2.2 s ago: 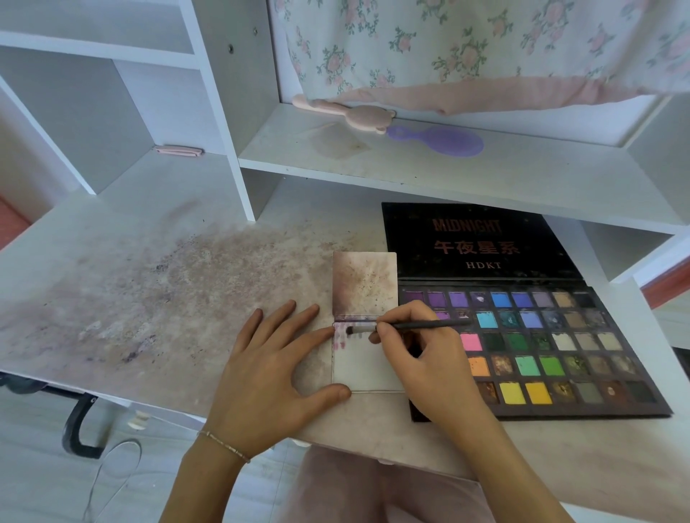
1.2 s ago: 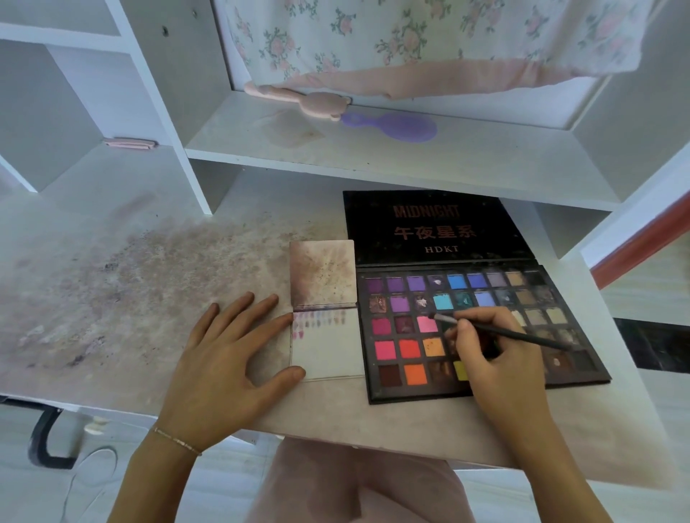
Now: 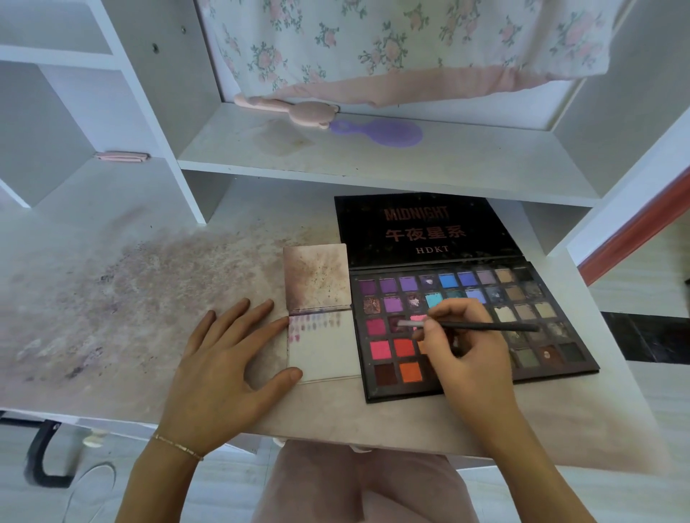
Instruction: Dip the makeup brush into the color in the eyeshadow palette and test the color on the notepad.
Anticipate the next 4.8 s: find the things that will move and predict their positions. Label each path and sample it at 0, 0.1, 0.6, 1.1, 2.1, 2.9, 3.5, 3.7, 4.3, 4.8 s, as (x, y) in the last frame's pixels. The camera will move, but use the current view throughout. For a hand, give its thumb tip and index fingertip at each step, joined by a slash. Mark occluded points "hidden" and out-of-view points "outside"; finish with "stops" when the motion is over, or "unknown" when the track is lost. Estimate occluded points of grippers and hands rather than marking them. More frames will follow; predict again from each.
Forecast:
black makeup brush: (468, 326) (430, 323) (357, 320) (354, 323) (352, 324) (380, 307) (525, 302) (517, 302) (504, 305) (502, 306)
left hand: (302, 366)/(293, 313) (302, 369)/(293, 313) (299, 368)/(294, 314) (299, 367)/(292, 314) (300, 368)/(292, 315) (299, 367)/(294, 314) (289, 274)/(290, 256) (297, 263)/(300, 263) (293, 266)/(295, 271) (292, 266)/(294, 274)
right hand: (420, 319)/(421, 316) (386, 322)/(387, 322) (330, 322)/(328, 323) (328, 326)/(328, 328) (328, 327)/(328, 327) (353, 304)/(342, 289) (485, 298)/(472, 303) (479, 304)/(472, 312) (465, 307)/(462, 316) (465, 310)/(461, 314)

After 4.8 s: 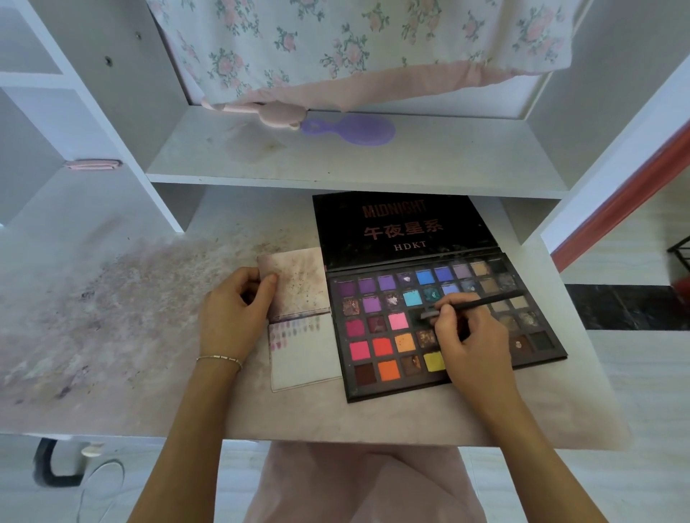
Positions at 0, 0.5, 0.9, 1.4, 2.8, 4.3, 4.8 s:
black makeup brush: (472, 304) (408, 303) (338, 325) (337, 326) (336, 327) (503, 311) (497, 310)
right hand: (439, 307)/(433, 314) (376, 308)/(368, 307) (309, 328)/(309, 326) (311, 332)/(308, 334) (309, 332)/(308, 335) (463, 307)/(459, 309) (458, 306)/(452, 306)

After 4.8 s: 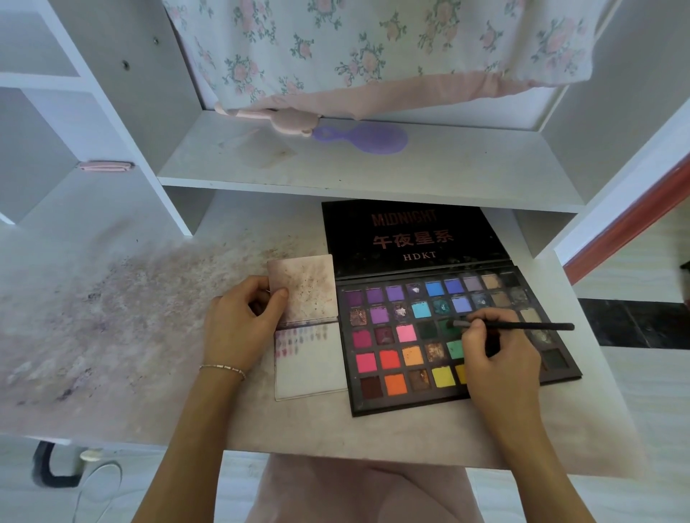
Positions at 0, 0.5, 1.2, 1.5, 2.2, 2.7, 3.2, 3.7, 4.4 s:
black makeup brush: (510, 326) (509, 325) (354, 337) (351, 335) (348, 339) (348, 337) (348, 337) (373, 330) (530, 332)
right hand: (469, 320)/(463, 320) (468, 321)/(464, 320) (323, 340)/(323, 344) (320, 339)/(320, 342) (318, 341)/(319, 346) (317, 342)/(320, 347) (318, 340)/(319, 346) (340, 324)/(327, 317) (487, 319)/(486, 313)

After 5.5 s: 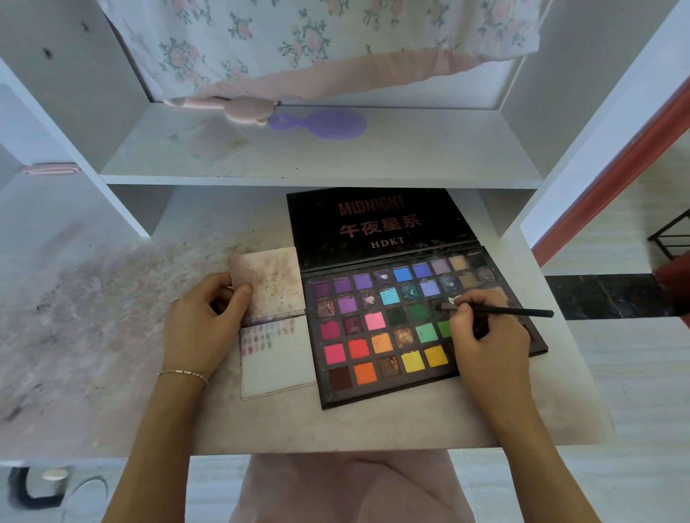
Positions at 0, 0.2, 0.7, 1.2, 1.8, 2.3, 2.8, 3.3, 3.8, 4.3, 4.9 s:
black makeup brush: (494, 310) (497, 309) (493, 316) (338, 327) (318, 331) (320, 335) (320, 333) (320, 333) (321, 334) (420, 326) (517, 302)
right hand: (454, 306)/(452, 306) (456, 305)/(454, 305) (448, 310)/(443, 310) (303, 330)/(300, 337) (286, 337)/(283, 339) (288, 341)/(284, 340) (288, 338)/(284, 336) (288, 339)/(284, 339) (288, 341)/(284, 341) (381, 313)/(371, 307) (478, 300)/(471, 302)

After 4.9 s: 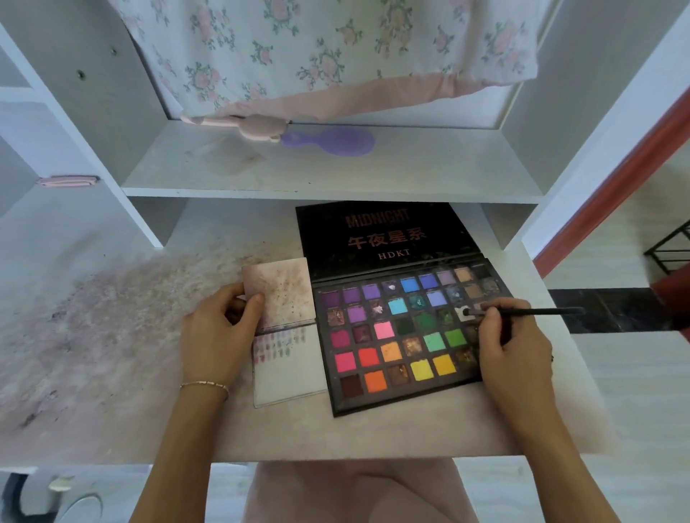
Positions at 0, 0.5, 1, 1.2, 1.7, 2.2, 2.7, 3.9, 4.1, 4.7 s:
black makeup brush: (522, 312) (521, 312) (476, 315) (421, 330) (339, 337) (338, 338) (339, 340) (370, 331) (402, 334) (538, 324)
left hand: (257, 294)/(259, 290) (257, 294)/(256, 289) (245, 295)/(243, 290) (261, 293)/(260, 288) (259, 292)/(258, 289) stops
right hand: (484, 310)/(477, 312) (483, 311)/(477, 310) (433, 317)/(433, 312) (382, 331)/(382, 335) (310, 341)/(305, 347) (308, 344)/(306, 344) (309, 346)/(306, 344) (333, 327)/(323, 320) (367, 325)/(352, 317) (493, 313)/(487, 304)

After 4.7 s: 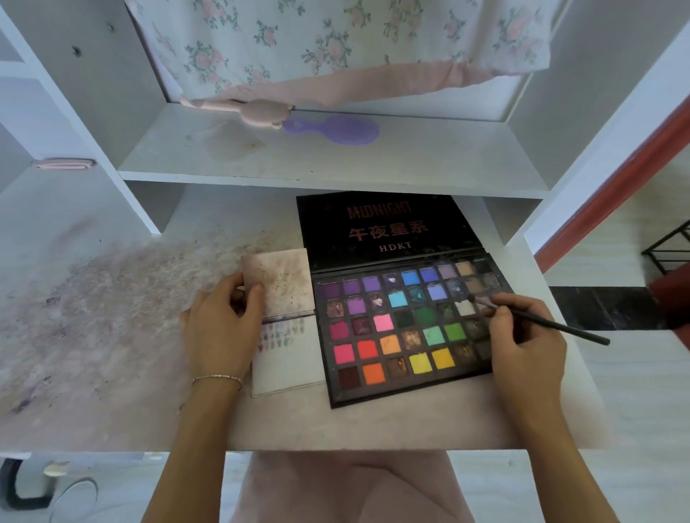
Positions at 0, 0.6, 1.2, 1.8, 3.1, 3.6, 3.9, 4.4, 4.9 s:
black makeup brush: (540, 320) (537, 315) (544, 316) (429, 318) (343, 331) (343, 329) (343, 329) (350, 331) (422, 326)
right hand: (495, 308)/(490, 299) (504, 305)/(502, 301) (506, 305)/(503, 304) (387, 315)/(383, 319) (311, 334)/(309, 335) (311, 334)/(309, 333) (311, 333)/(309, 333) (318, 335)/(316, 337) (386, 319)/(372, 311)

